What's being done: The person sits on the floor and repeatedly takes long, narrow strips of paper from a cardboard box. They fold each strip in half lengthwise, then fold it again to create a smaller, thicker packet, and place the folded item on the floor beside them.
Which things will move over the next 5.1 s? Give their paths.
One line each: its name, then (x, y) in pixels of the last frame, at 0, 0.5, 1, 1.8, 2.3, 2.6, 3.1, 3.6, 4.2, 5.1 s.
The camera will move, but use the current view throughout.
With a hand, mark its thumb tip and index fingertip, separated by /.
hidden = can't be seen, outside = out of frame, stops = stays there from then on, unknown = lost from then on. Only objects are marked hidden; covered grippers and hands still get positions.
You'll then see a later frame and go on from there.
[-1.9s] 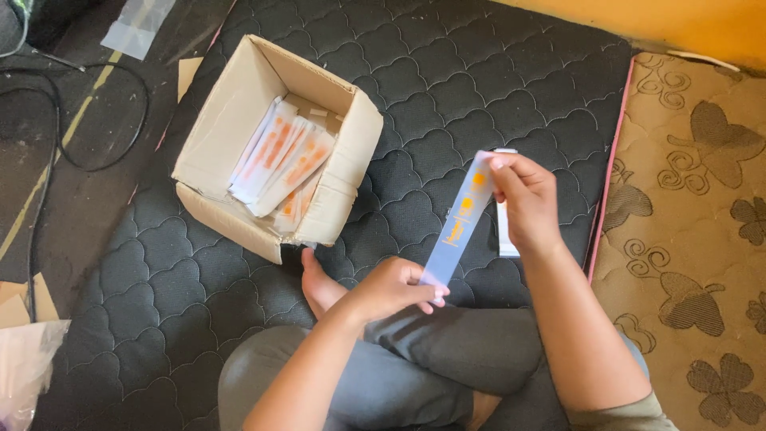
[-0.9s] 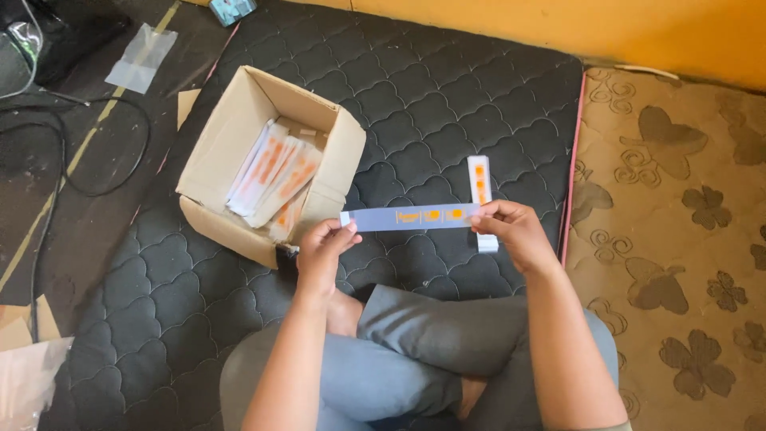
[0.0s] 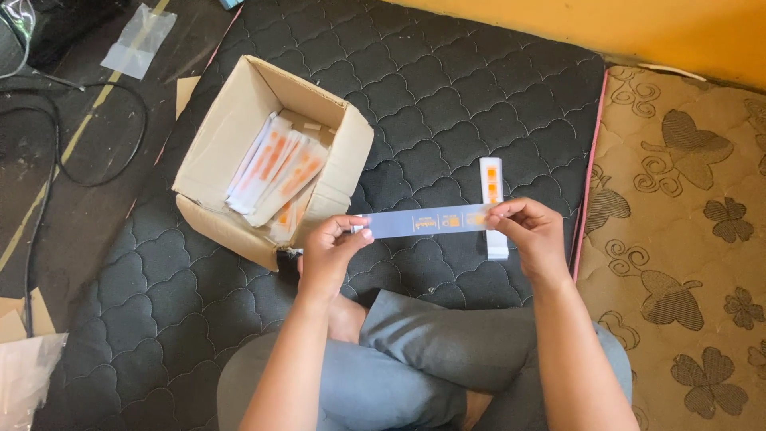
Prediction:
translucent strip with orange print: (424, 221) (429, 217) (447, 237) (467, 250) (430, 230) (419, 224) (412, 225) (378, 242) (366, 249) (401, 229)
left hand: (370, 233)/(364, 220) (368, 231)/(361, 218) (390, 246)/(382, 234) (396, 253)/(391, 240) (365, 240)/(362, 228) (355, 235)/(352, 223) (348, 225)/(339, 195) (415, 252)/(419, 223) (424, 251)/(424, 245) (379, 229)/(384, 228)
right hand: (487, 220)/(493, 207) (496, 217)/(481, 194) (417, 254)/(410, 220) (418, 250)/(409, 232) (454, 231)/(444, 212) (487, 217)/(474, 203) (488, 216)/(475, 203) (452, 237)/(437, 224) (437, 252)/(423, 240) (471, 234)/(458, 217)

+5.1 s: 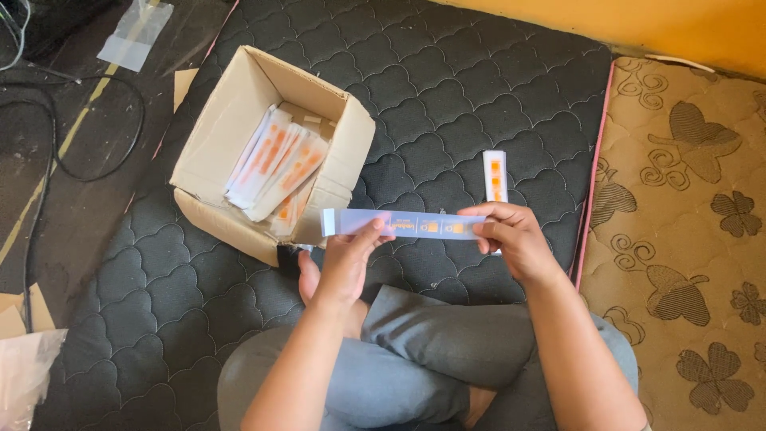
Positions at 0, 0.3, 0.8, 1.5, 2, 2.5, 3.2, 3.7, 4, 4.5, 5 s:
translucent strip with orange print: (403, 224) (418, 217) (418, 210) (437, 208) (471, 233) (463, 229) (468, 231) (479, 256) (495, 213) (510, 191) (502, 199)
left hand: (381, 224)/(386, 223) (350, 211)/(351, 208) (351, 212)/(351, 209) (378, 227)/(374, 217) (427, 277)/(427, 263) (417, 267)/(415, 253) (425, 276)/(424, 261) (464, 312)/(464, 296) (487, 272)/(482, 266) (497, 246)/(487, 237) (493, 248)/(486, 244)
right hand: (475, 229)/(461, 212) (488, 223)/(473, 205) (480, 218)/(474, 203) (490, 195)/(494, 195) (508, 190)/(510, 192) (504, 193)/(506, 196) (503, 191)/(504, 192) (489, 191)/(492, 195) (501, 151)/(506, 154) (516, 147)/(526, 142) (499, 162)/(507, 162)

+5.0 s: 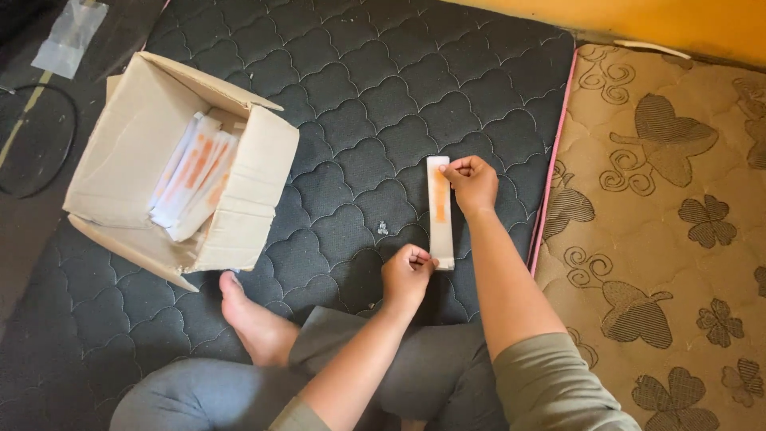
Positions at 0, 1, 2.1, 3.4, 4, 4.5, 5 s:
translucent strip with orange print: hidden hidden hidden hidden (238, 179) (187, 177) (202, 234)
left hand: (436, 264)/(429, 260) (457, 261)/(423, 228) (466, 265)/(422, 230) (197, 200)/(191, 186) (219, 224)/(218, 204) (196, 190)/(193, 176) (188, 265)/(180, 252)
right hand: (442, 170)/(451, 169) (427, 182)/(451, 160) (426, 174)/(447, 145) (182, 172)/(183, 169) (249, 159)/(261, 146) (168, 153)/(166, 148) (238, 197)/(245, 179)

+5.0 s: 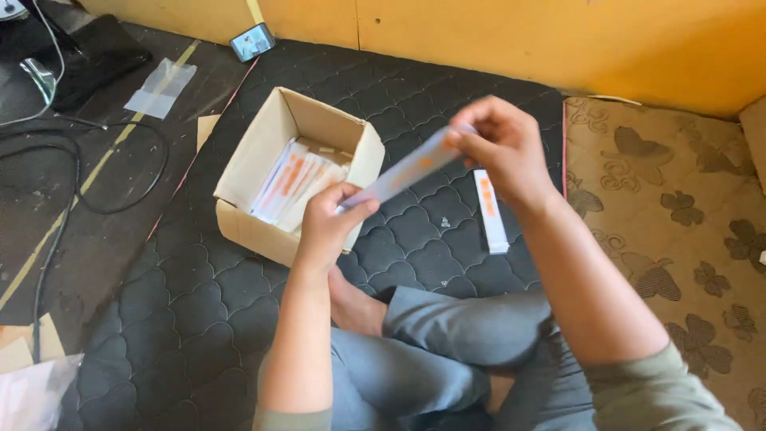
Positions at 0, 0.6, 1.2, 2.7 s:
translucent strip with orange print: (405, 171) (434, 205) (448, 208) (464, 220)
left hand: (379, 202)/(366, 197) (387, 202)/(387, 204) (404, 214)/(400, 214) (416, 221)/(414, 222)
right hand: (449, 136)/(457, 124) (489, 197)/(452, 182) (439, 216)/(428, 199) (429, 222)/(418, 213)

